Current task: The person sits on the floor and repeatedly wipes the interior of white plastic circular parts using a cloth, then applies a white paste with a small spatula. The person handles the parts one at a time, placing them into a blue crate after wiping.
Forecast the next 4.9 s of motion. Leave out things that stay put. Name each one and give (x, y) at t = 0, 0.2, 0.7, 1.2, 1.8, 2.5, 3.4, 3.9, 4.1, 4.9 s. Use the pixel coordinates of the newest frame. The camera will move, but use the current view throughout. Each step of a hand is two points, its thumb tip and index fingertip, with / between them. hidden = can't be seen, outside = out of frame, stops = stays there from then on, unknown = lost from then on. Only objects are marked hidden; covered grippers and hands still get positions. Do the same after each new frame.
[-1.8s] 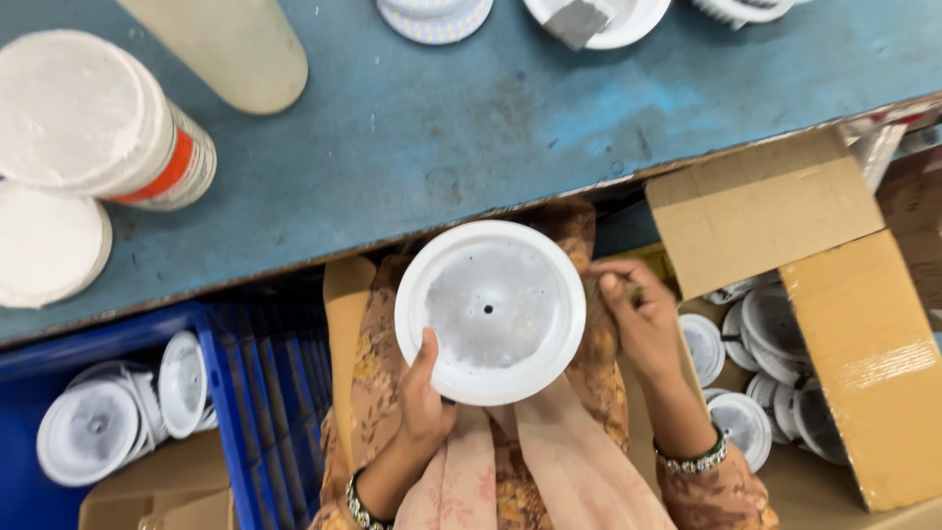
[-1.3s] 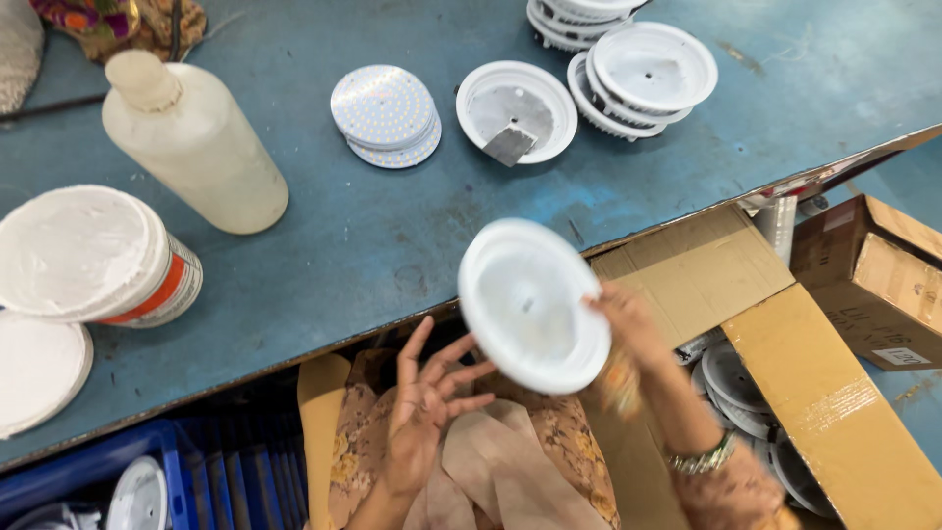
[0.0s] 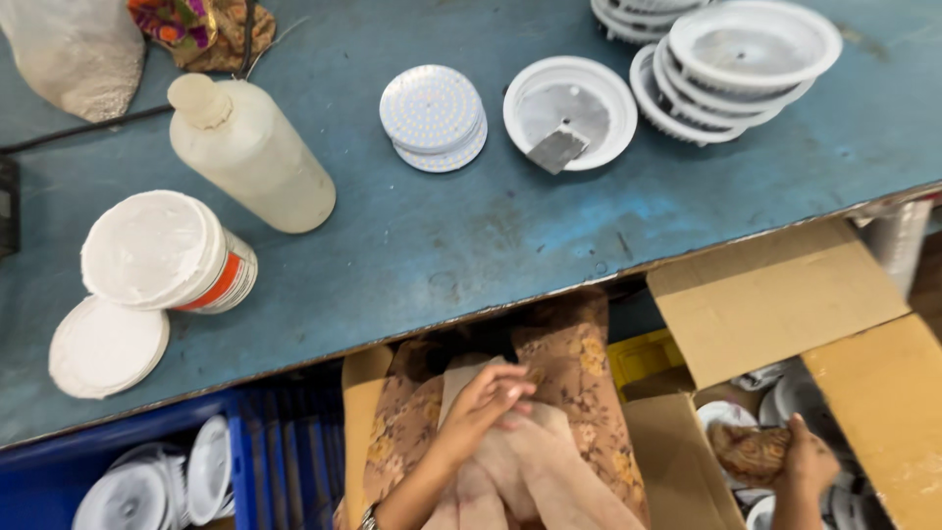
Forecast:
white round plastic housing: hidden hidden (824, 340) (800, 328) (812, 327) (744, 385) (501, 408) (494, 426) (495, 407) (479, 380)
brown patterned cloth: (751, 450) (753, 472) (731, 502) (715, 390) (738, 393) (738, 506) (648, 418) (616, 471) (606, 450) (585, 424)
left hand: (514, 386)/(524, 370) (579, 382)/(579, 356) (656, 268)/(687, 254) (647, 272)/(680, 259) (660, 270)/(691, 252) (647, 401)/(635, 345) (457, 411)/(464, 382) (403, 404)/(466, 377) (448, 402)/(462, 368) (482, 434)/(477, 409)
right hand: (788, 401)/(787, 411) (738, 421)/(749, 436) (728, 469)/(729, 478) (738, 365)/(767, 369) (755, 353)/(766, 370) (758, 451)/(752, 414) (670, 400)/(651, 371) (604, 412)/(587, 398) (613, 414)/(597, 389) (565, 409)/(571, 406)

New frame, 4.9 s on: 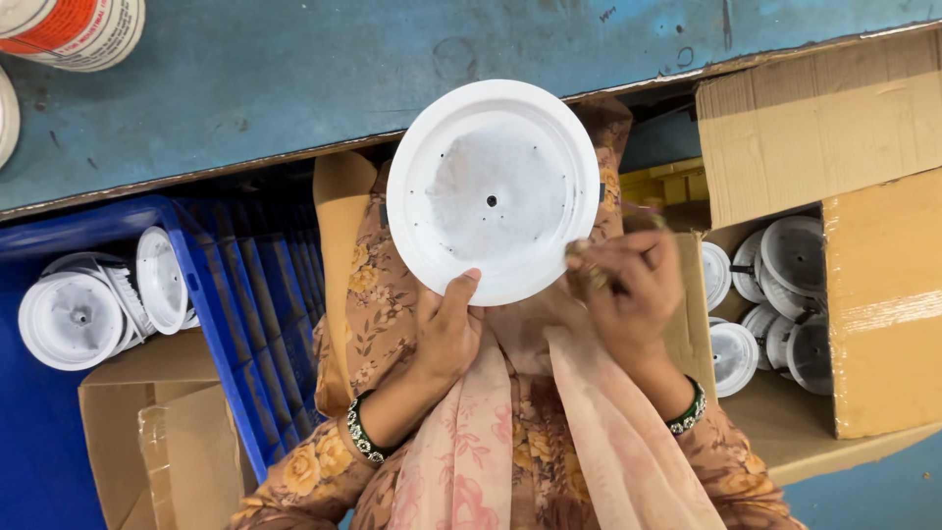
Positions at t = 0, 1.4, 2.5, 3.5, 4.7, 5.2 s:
white round plastic housing: (493, 194) (541, 235) outside hidden hidden hidden
white round plastic housing: hidden hidden hidden hidden (754, 275) (490, 290)
brown patterned cloth: (596, 272) (609, 314) (766, 140) (756, 358) (726, 361) (628, 343)
left hand: (468, 275)/(464, 248) (411, 245)/(463, 217) (539, 100)/(508, 20) (641, 153)/(645, 77) (710, 198)/(711, 133) (419, 299)/(441, 262)
right hand: (573, 255)/(585, 251) (632, 246)/(606, 237) (912, 7)/(881, 18) (771, 315)/(763, 318) (751, 336)/(767, 334) (656, 314)/(658, 310)

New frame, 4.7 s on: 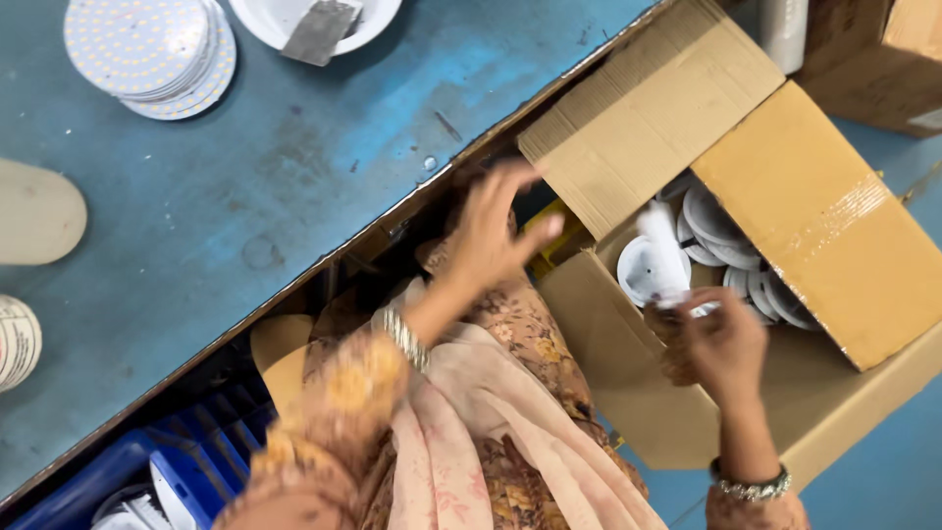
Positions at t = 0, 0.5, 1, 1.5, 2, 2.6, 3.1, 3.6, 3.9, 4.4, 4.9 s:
white round plastic housing: (665, 258) (400, 383) (428, 411) (439, 429) (372, 393) (355, 374) (424, 420) (361, 392) (342, 370) (327, 338) (387, 415)
brown patterned cloth: (677, 346) (522, 383) (499, 326) (399, 311) (482, 358) (469, 386) (428, 314) (465, 347) (467, 392) (483, 399) (487, 377)
left hand: (557, 225)/(537, 172) (350, 407)/(368, 363) (388, 403)/(411, 358) (413, 424)/(413, 339) (349, 410)/(328, 341) (329, 405)/(299, 344) (394, 422)/(396, 343) (336, 416)/(313, 356) (316, 406)/(288, 346) (313, 387)/(269, 347) (345, 408)/(366, 354)
right hand: (688, 314)/(701, 307) (534, 348)/(532, 345) (509, 325)/(502, 297) (430, 356)/(395, 366) (501, 367)/(472, 364) (467, 398)/(455, 394) (453, 341)/(418, 351) (473, 340)/(438, 345) (471, 395)/(457, 394) (488, 374)/(472, 333) (463, 346)/(448, 329)

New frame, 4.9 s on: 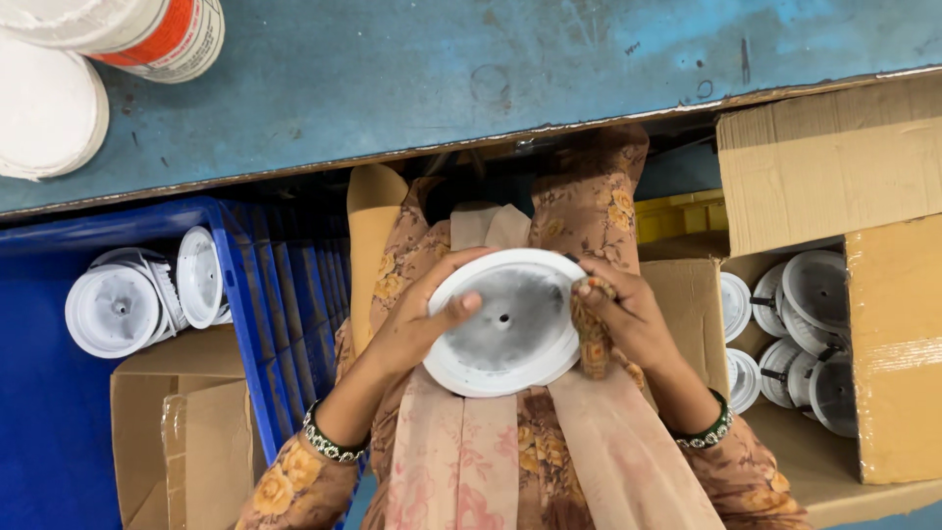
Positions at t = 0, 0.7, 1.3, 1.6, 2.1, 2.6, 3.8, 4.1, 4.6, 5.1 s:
white round plastic housing: (503, 321) (486, 240) (496, 240) (487, 226) (537, 208) outside outside hidden hidden hidden
brown patterned cloth: (593, 327) (557, 328) (558, 336) (554, 322) (604, 308) (835, 156) (876, 9) (792, 339) (700, 370) (711, 368)
left hand: (476, 296)/(488, 256) (421, 243)/(422, 200) (423, 249)/(417, 207) (407, 240)/(407, 201) (465, 198)/(462, 157) (619, 104)/(612, 24) (672, 126)/(642, 33) (634, 128)/(609, 42) (701, 160)/(724, 88) (723, 110)/(796, 66)
right hand: (582, 288)/(569, 266) (570, 282)/(558, 279) (570, 274)/(571, 300) (586, 262)/(578, 289) (629, 269)/(604, 245) outside/(934, 60) outside (839, 331)/(845, 330) (699, 362)/(703, 356) (713, 345)/(717, 335)

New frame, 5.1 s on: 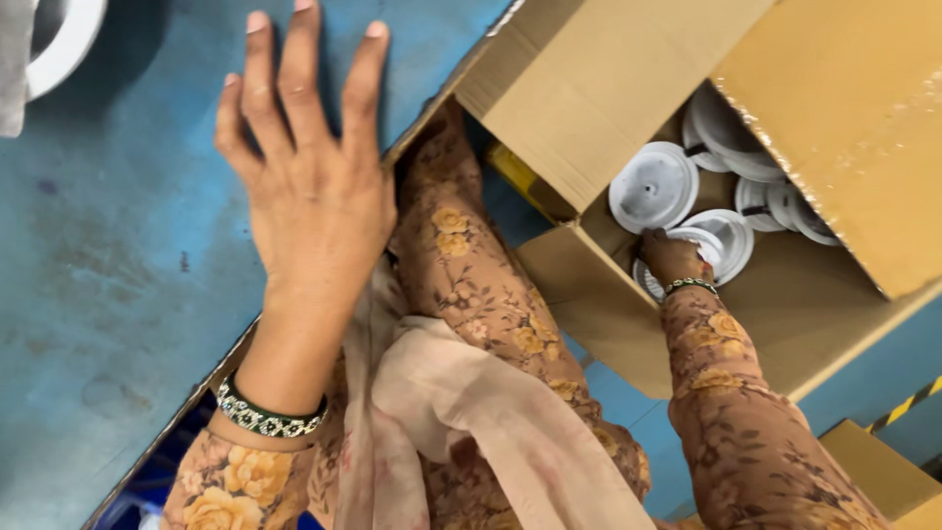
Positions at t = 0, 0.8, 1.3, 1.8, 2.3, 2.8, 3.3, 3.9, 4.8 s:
white round plastic housing: (677, 262) (675, 233) (670, 261) (602, 246) (318, 471) (331, 499) (285, 477) (294, 472) (309, 452)
brown patterned cloth: (658, 272) (677, 273) (697, 290) (651, 368) (484, 405) (341, 454) (381, 523) (354, 445) (419, 388)
left hand: (354, 133)/(365, 41) (320, 155)/(341, 61) (345, 127)/(353, 35) (443, 346)/(420, 240) (242, 505)/(231, 431) (254, 525)/(250, 445) (213, 519)/(195, 457) (218, 511)/(208, 449) (230, 498)/(223, 438)
right hand: (649, 248)/(649, 233) (657, 254)/(704, 191) (678, 264)/(681, 259) (642, 357)/(645, 324) (504, 390)/(478, 349) (368, 430)/(328, 451) (402, 502)/(368, 516) (374, 419)/(328, 443) (425, 372)/(404, 372)

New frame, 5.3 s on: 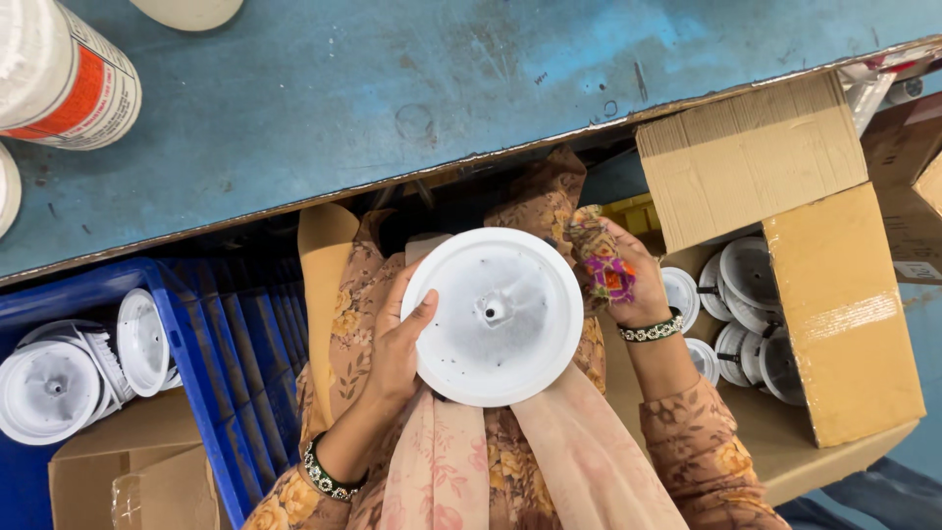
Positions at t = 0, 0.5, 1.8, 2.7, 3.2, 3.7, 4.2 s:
white round plastic housing: (490, 315) (481, 340) (436, 352) (454, 356) (455, 347) (453, 352) (462, 364)
brown patterned cloth: (599, 258) (558, 301) (529, 319) (543, 325) (611, 274) (551, 312) (490, 249)
left hand: (434, 291)/(439, 260) (445, 312)/(455, 277) (401, 305)/(418, 273) (425, 317)/(445, 276) (415, 314)/(431, 270) (434, 311)/(462, 275) (446, 323)/(477, 299)
right hand: (604, 241)/(586, 221) (556, 280)/(542, 270) (553, 305)/(520, 297) (564, 307)/(538, 292) (657, 241)/(638, 232) (578, 311)/(549, 304) (503, 298)/(485, 303)

